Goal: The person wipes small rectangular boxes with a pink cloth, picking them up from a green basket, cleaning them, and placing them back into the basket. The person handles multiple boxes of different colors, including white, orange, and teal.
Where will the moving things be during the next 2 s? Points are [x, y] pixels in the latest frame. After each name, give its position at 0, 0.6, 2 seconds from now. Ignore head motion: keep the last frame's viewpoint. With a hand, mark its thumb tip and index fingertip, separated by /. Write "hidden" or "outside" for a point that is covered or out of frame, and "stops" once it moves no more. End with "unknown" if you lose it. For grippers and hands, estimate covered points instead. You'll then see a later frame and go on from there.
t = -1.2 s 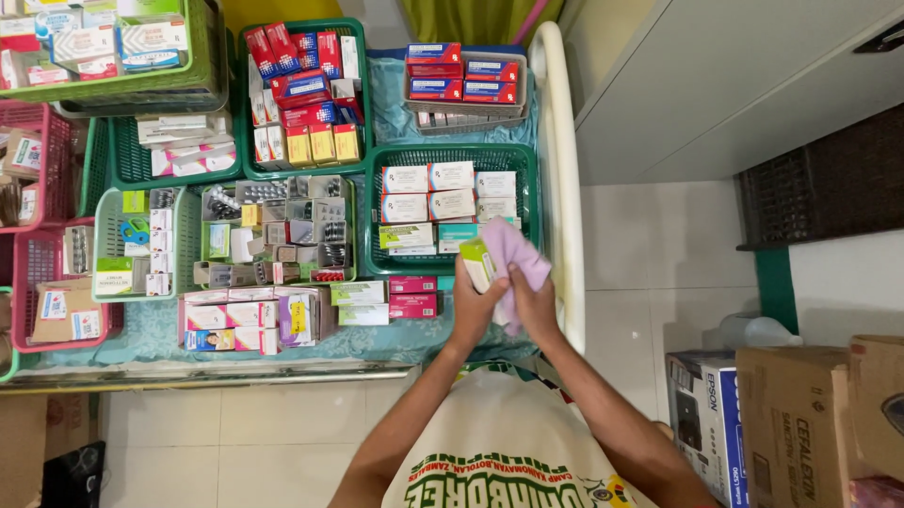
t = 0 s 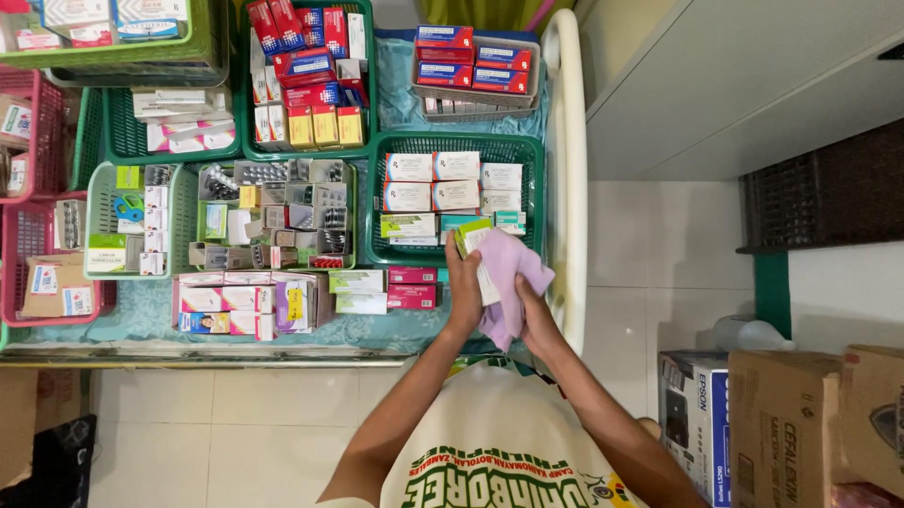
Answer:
pink cloth: [510, 278] [553, 287] [549, 258]
white and lime-green medicine box: [477, 257] [528, 295] [520, 275]
left hand: [481, 251]/[456, 228] [510, 297]/[520, 266] [465, 219]/[464, 187]
right hand: [518, 271]/[511, 267] [549, 270]/[555, 284] [547, 264]/[558, 250]

